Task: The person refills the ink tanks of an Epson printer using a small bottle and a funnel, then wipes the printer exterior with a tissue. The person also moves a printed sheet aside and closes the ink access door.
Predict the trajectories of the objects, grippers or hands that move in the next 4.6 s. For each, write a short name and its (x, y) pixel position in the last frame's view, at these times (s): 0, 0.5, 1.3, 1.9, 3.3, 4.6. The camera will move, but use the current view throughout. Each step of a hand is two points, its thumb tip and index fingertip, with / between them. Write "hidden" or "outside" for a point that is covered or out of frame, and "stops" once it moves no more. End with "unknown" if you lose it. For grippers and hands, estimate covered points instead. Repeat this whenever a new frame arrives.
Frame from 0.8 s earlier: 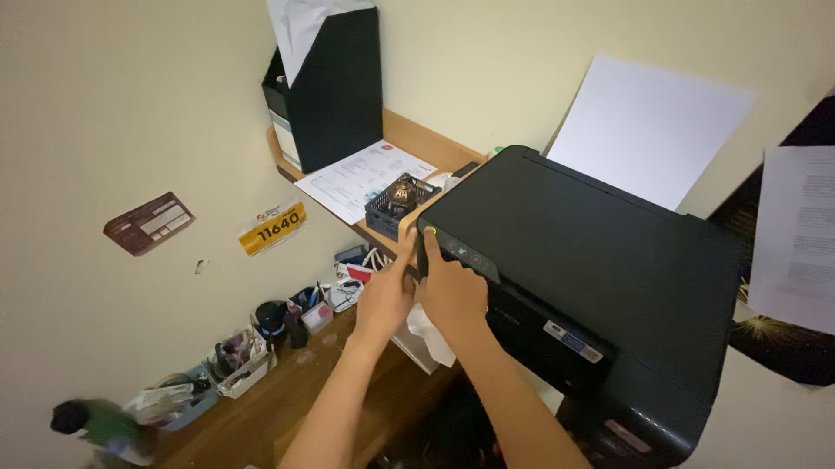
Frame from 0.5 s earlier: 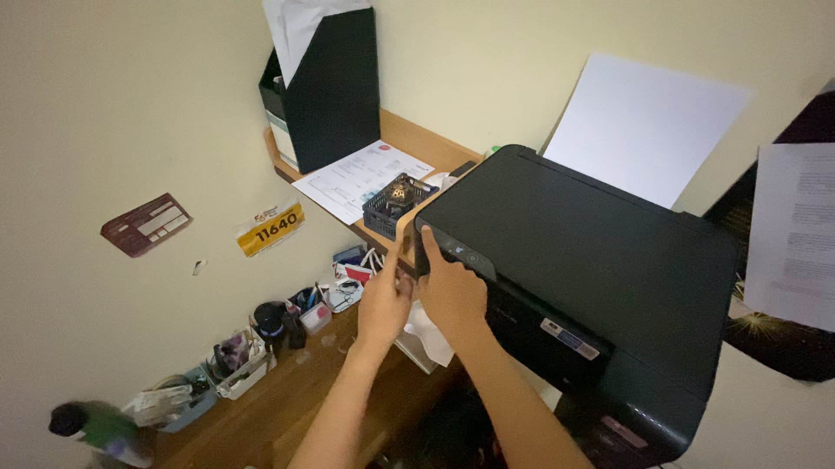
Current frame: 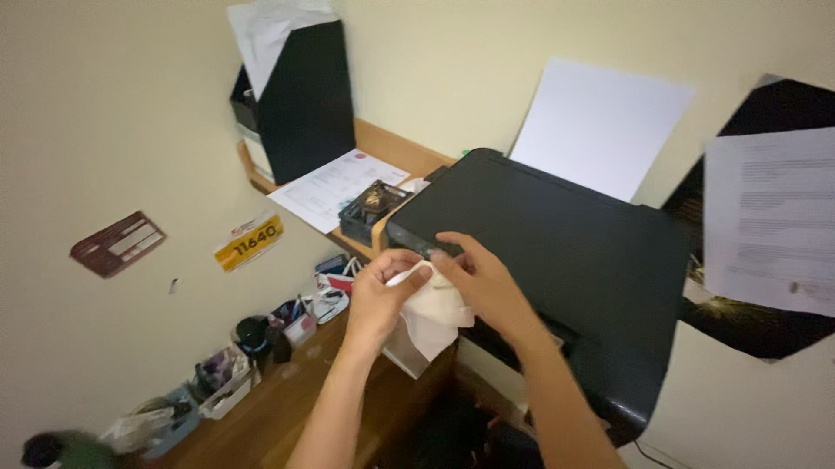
white tissue: (431, 310) (549, 267) (453, 281) (212, 454) outside hidden
left hand: (429, 269)/(424, 261) (503, 253)/(498, 226) (422, 250)/(404, 238) outside outside (443, 264)/(460, 251)
right hand: (435, 261)/(438, 239) (576, 253)/(587, 236) (465, 264)/(463, 248) (226, 427)/(225, 406) (250, 452)/(245, 456) (681, 280)/(651, 273)

